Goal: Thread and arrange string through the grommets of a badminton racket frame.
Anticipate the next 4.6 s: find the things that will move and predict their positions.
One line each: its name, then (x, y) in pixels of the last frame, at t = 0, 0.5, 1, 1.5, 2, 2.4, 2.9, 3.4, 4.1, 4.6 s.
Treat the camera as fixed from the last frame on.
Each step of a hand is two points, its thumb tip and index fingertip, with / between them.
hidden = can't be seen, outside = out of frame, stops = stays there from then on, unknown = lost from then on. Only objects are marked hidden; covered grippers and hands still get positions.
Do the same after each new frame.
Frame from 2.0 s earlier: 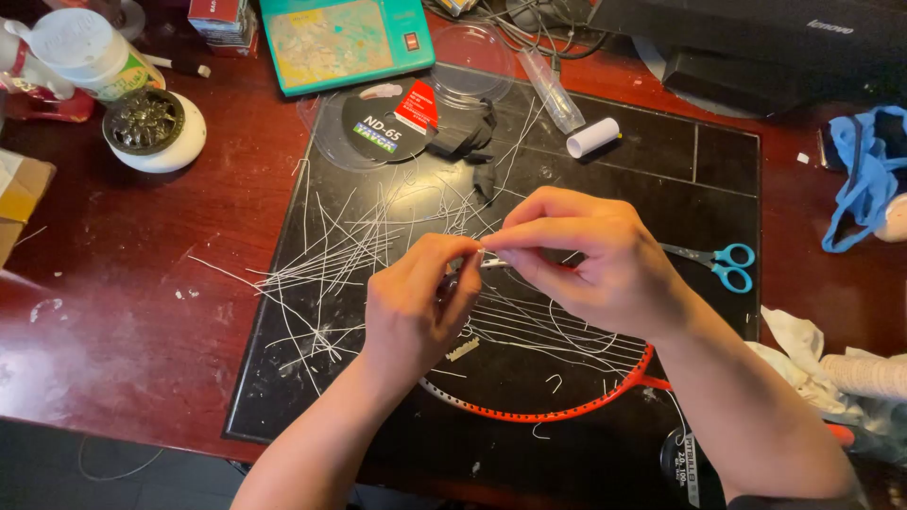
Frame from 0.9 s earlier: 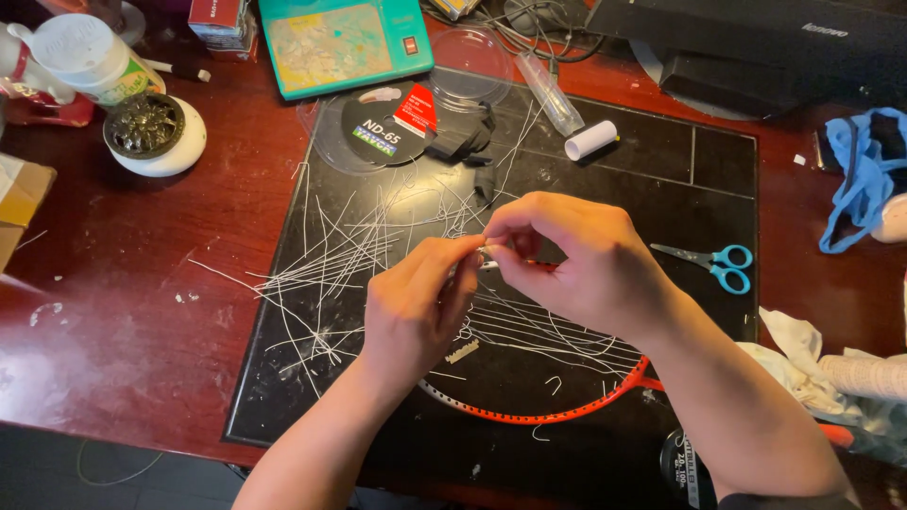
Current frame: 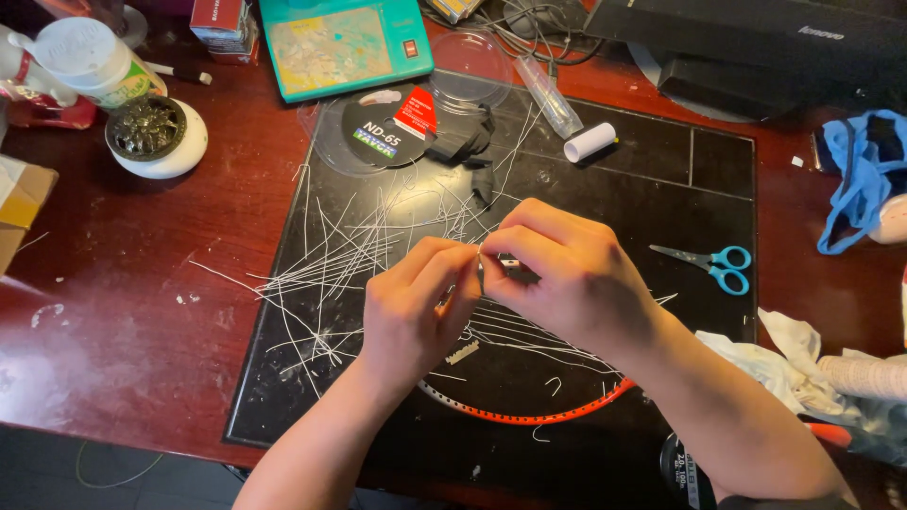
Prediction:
red and white badminton racket: (539, 347) (539, 345) (543, 343) (544, 348) (543, 349) (531, 343) (536, 346) (535, 347) (528, 341) (518, 338)
long white racket string: (480, 252) (486, 255) (579, 312) (659, 302) (691, 305) (686, 305) (711, 320) (640, 322) (681, 317) (708, 294)
left hand: (474, 268)/(472, 255) (469, 262)/(464, 256) (456, 252)/(456, 246) (461, 250)/(457, 242) (488, 270)/(482, 264) (473, 258)/(470, 252) (458, 257)/(460, 270) (457, 260)/(464, 264) (464, 268)/(462, 268) (456, 254)/(451, 251)
right hand: (489, 263)/(494, 251) (499, 260)/(506, 250) (590, 287)/(565, 251) (712, 301)/(702, 299) (772, 304)/(767, 303) (773, 316)/(759, 312) (852, 319)/(835, 342) (649, 326)/(654, 330) (739, 337)/(743, 332) (788, 335)/(798, 325)

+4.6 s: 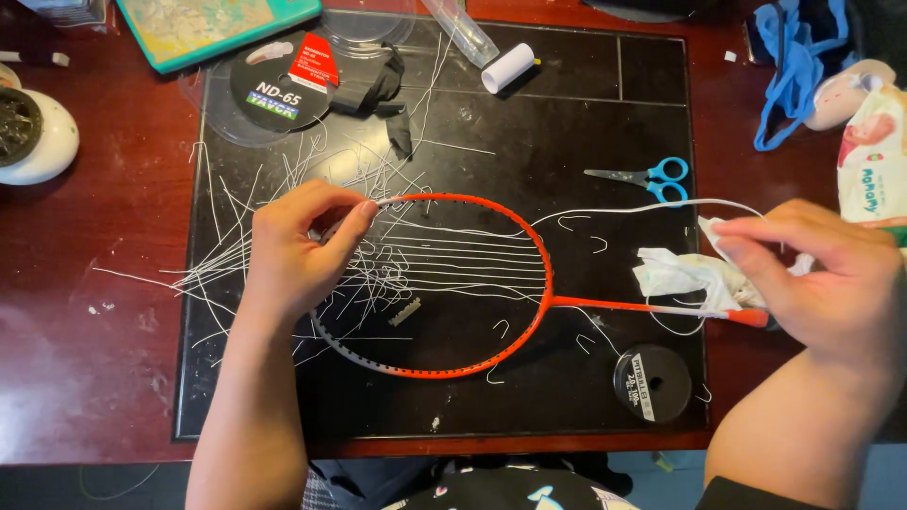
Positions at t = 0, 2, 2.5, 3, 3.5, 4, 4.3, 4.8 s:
red and white badminton racket: (451, 286) (441, 292) (442, 286) (449, 297) (443, 311) (447, 301) (448, 296) (458, 297)
long white racket string: (645, 208) (610, 120) (463, 211) (473, 224) (383, 218) (546, 141) (609, 115) (562, 240)
left hand: (369, 209)/(364, 205) (357, 218)/(368, 200) (390, 255)/(391, 204) (376, 223)/(382, 240) (379, 233)/(390, 219) (401, 238)/(380, 170) (377, 235)/(384, 194) (360, 242)/(382, 197)
right hand: (725, 239)/(735, 226) (776, 187)/(755, 166) (475, 220)/(474, 210) (482, 232)/(485, 227) (389, 244)/(379, 216) (620, 51)/(615, 50) (769, 119)/(783, 99) (572, 241)/(566, 238)

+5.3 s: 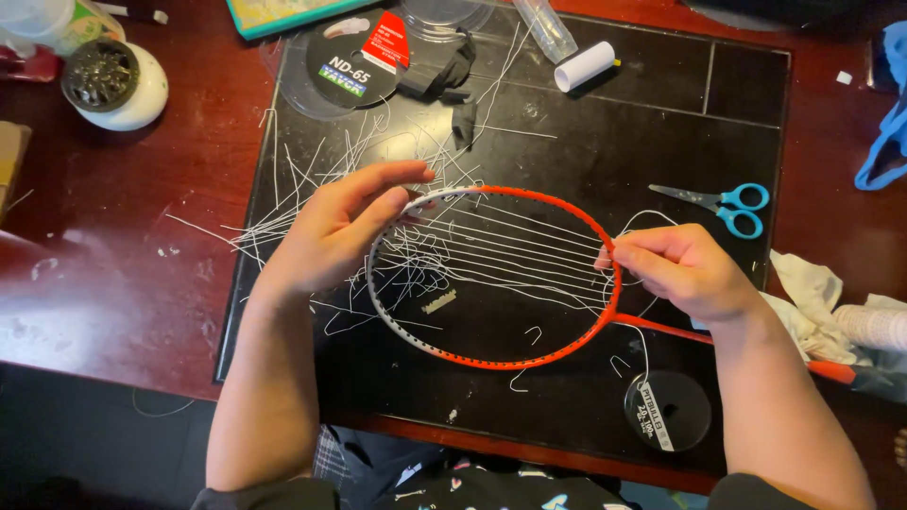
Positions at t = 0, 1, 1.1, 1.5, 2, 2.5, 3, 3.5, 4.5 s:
red and white badminton racket: (507, 279) (518, 261) (515, 262) (508, 267) (511, 267) (513, 279) (513, 270) (519, 269) (522, 274)
long white racket string: (631, 224) (367, 252) (359, 253) (331, 247) (286, 234) (248, 249) (321, 358) (328, 364) (328, 364)
black string spool: (667, 411) (667, 411) (667, 411) (652, 389) (591, 291) (655, 333) (656, 367) stops
left hand: (402, 196)/(426, 172) (354, 250)/(353, 249) (346, 248)/(351, 248) (279, 232)/(275, 264) (205, 206)/(187, 211) (125, 223)/(93, 204) (255, 295)/(317, 234) (356, 252)/(362, 231) (334, 244)/(344, 221)
right hand: (624, 253)/(607, 263) (643, 247)/(622, 261) (643, 247)/(621, 263) (636, 256)/(617, 265) (635, 259)/(615, 266) (636, 268)/(615, 275) (640, 262)/(619, 269) (645, 262)/(623, 268) (646, 268)/(624, 266)

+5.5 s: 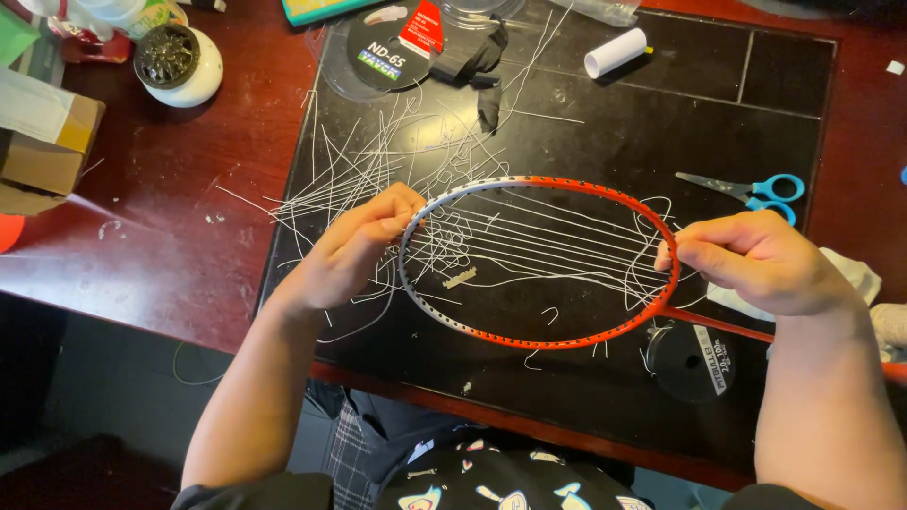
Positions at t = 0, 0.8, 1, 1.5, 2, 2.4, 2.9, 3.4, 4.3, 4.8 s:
red and white badminton racket: (553, 264) (549, 260) (547, 263) (547, 256) (550, 264) (550, 267) (551, 267) (552, 267) (540, 280) (543, 284)
long white racket string: (401, 238) (394, 221) (394, 226) (345, 200) (325, 210) (296, 207) (295, 216) (270, 227) (524, 246) (664, 256)
left hand: (397, 222)/(402, 240) (377, 183)/(385, 194) (395, 230)/(381, 184) (302, 152)/(289, 152) (250, 142)/(219, 147) (178, 117)/(218, 159) (176, 172)/(179, 173) (132, 136)/(150, 179) (255, 243)/(258, 183) (442, 237)/(461, 208)
right hand: (691, 256)/(665, 258) (682, 252)/(658, 260) (682, 252)/(658, 260) (681, 255)/(656, 257) (678, 253)/(653, 258) (673, 254)/(652, 260) (675, 253)/(653, 259) (677, 249)/(655, 255) (663, 265)/(643, 274) (668, 280)/(646, 266)

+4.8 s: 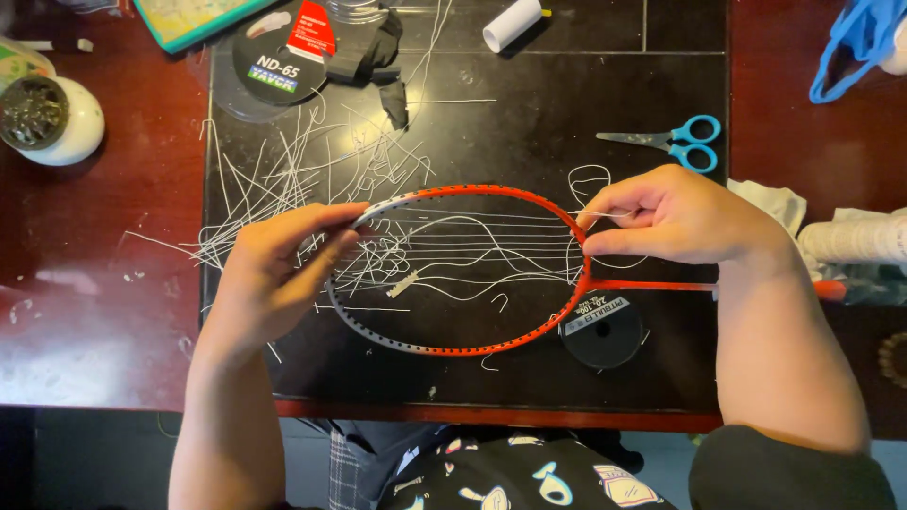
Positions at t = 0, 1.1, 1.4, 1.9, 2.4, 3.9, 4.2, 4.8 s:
red and white badminton racket: (473, 271) (481, 259) (470, 262) (462, 262) (457, 263) (454, 264) (456, 264) (465, 261)
long white racket string: (592, 215) (611, 236) (615, 229) (656, 189) (698, 164) (639, 198) (635, 197) (586, 207)
left hand: (355, 245)/(368, 211) (343, 273)/(354, 236) (342, 278)/(351, 238) (333, 276)/(343, 239) (327, 279)/(335, 239) (325, 276)/(335, 235) (329, 277)/(337, 237) (320, 257)/(328, 238)
right hand: (598, 240)/(577, 228) (594, 255)/(610, 247) (630, 231)/(643, 215) (734, 147)/(753, 143) (853, 90)/(847, 92) (682, 217)/(695, 212) (702, 211)/(705, 211) (585, 297)/(588, 283)

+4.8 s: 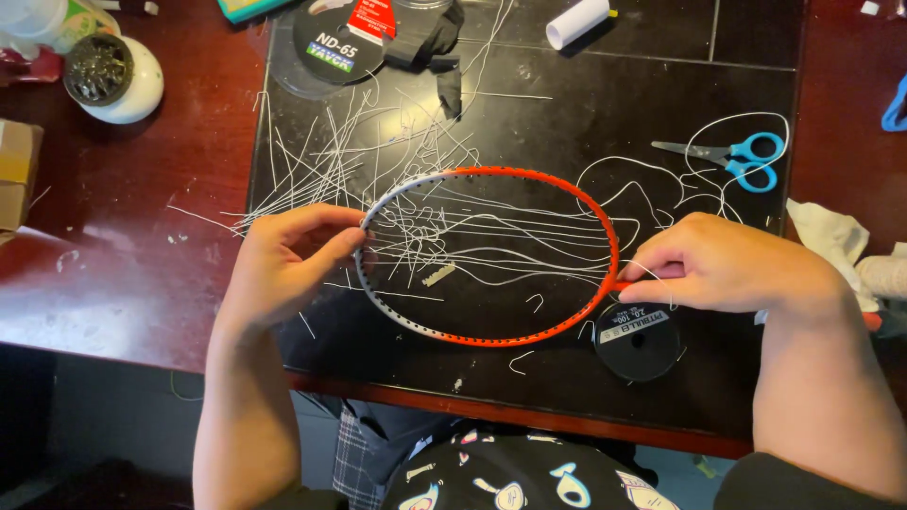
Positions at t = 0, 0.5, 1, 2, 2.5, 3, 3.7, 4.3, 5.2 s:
red and white badminton racket: (502, 258) (503, 267) (508, 258) (512, 264) (506, 269) (500, 256) (498, 270) (508, 257) (507, 233)
long white racket string: (631, 213) (361, 230) (327, 228) (260, 221) (277, 218) (289, 204) (305, 219) (280, 174) (276, 182)
left hand: (358, 241)/(367, 222) (358, 237)/(352, 228) (293, 205)/(306, 235) (145, 167)/(159, 189) (204, 195)/(180, 203) (212, 193)/(195, 201) (334, 220)/(320, 210) (276, 179)/(278, 184) (218, 171)/(227, 171)
right hand: (621, 305)/(623, 291) (639, 307)/(632, 298) (631, 307)/(622, 293) (632, 303)/(636, 295) (621, 306)/(624, 286) (622, 278)/(611, 264) (623, 306)/(637, 283) (633, 294)/(641, 274) (637, 280)/(643, 229)

